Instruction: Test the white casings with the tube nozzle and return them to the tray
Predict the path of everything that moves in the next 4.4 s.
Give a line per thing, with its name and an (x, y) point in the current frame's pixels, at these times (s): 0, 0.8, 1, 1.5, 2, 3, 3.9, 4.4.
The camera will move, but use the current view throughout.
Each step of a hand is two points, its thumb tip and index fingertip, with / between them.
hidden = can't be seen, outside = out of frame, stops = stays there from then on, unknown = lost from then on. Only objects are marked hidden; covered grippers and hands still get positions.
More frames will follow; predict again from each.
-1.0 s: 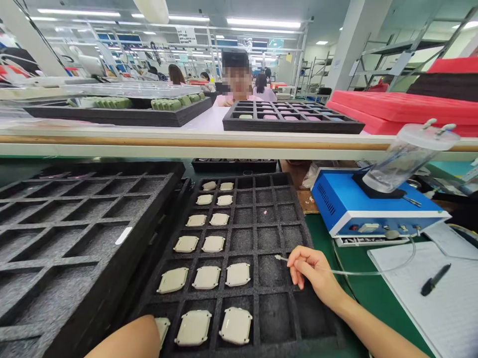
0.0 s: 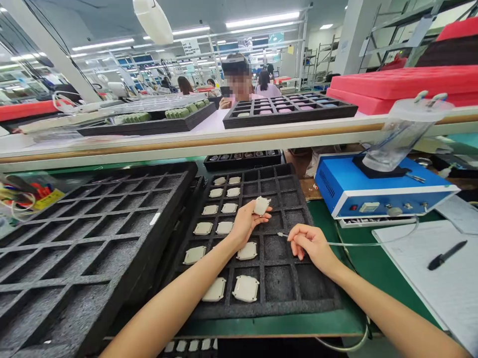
white square casing: (261, 206) (267, 223) (271, 229) (269, 218) (274, 225) stops
left hand: (256, 201)/(267, 203) (271, 223)/(273, 217) (274, 233)/(280, 225) (276, 224)/(275, 214) (275, 235)/(281, 217) (276, 237)/(282, 218) stops

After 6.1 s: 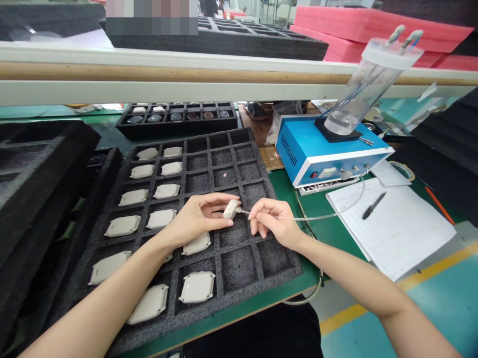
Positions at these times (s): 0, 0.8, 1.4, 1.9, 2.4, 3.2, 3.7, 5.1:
white square casing: (231, 209) (231, 209) (231, 208) (231, 209) (231, 210) (231, 209) (231, 210) (224, 196)
clear tube with nozzle: (242, 211) (242, 211) (242, 210) (242, 211) (242, 211) (242, 211) (242, 211) (251, 205)
left hand: (236, 224)/(240, 201) (236, 224)/(239, 200) (235, 224)/(239, 201) (235, 224)/(239, 200) (235, 224)/(239, 201) (236, 224)/(239, 202) (235, 225)/(239, 202) (222, 195)/(228, 194)
right hand: (255, 216)/(252, 221) (255, 217)/(252, 221) (255, 217)/(253, 221) (255, 216)/(252, 220) (255, 216)/(252, 220) (254, 217)/(251, 221) (255, 217)/(252, 221) (263, 208)/(260, 214)

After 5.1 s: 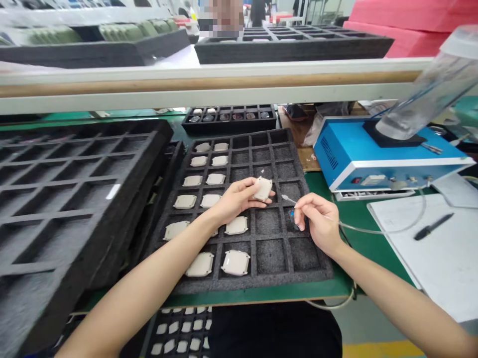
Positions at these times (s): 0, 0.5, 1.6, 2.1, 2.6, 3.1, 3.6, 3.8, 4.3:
white square casing: (263, 189) (243, 195) (241, 198) (241, 198) (241, 198) hidden hidden hidden hidden
purple square casing: hidden hidden hidden hidden outside (253, 182) (267, 201) stops
clear tube with nozzle: (289, 200) (288, 202) hidden hidden hidden (283, 214) (282, 206) (283, 203) (279, 205)
left hand: (264, 186)/(267, 187) (248, 192)/(249, 192) (60, 133)/(54, 130) unknown

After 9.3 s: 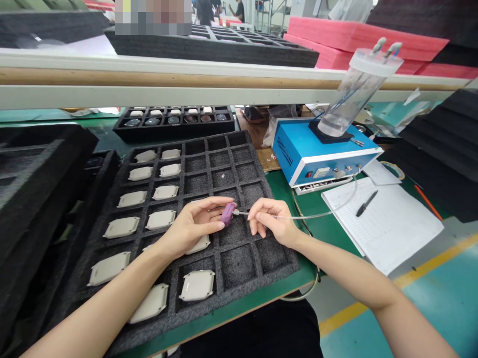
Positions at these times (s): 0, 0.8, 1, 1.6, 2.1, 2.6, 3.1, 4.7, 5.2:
purple square casing: (228, 214) (227, 214) (227, 214) (227, 214) (227, 214) (228, 214) (227, 212) (155, 11) hidden
clear tube with nozzle: (240, 213) (240, 213) (240, 213) (240, 213) (240, 213) (240, 214) (248, 205) (239, 211) (238, 211)
left hand: (227, 225)/(233, 201) (227, 225)/(232, 201) (227, 225)/(233, 202) (227, 225)/(233, 201) (228, 226)/(233, 202) (227, 226)/(233, 202) (222, 217)/(231, 200) outside outside
right hand: (254, 216)/(251, 221) (253, 216)/(250, 221) (253, 216)/(250, 221) (253, 216)/(250, 221) (253, 217)/(251, 221) (253, 217)/(250, 222) (261, 210)/(258, 214) (246, 215)/(242, 220) (247, 213)/(243, 220)

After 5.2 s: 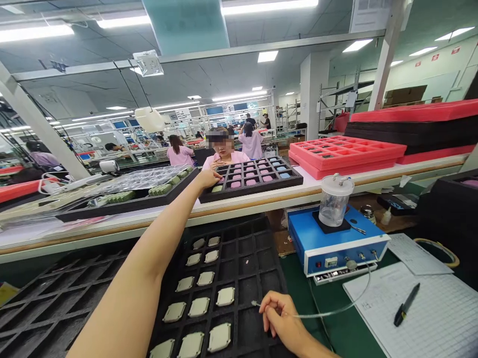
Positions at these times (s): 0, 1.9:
left hand: (228, 168)/(227, 168) (82, 255)/(76, 259)

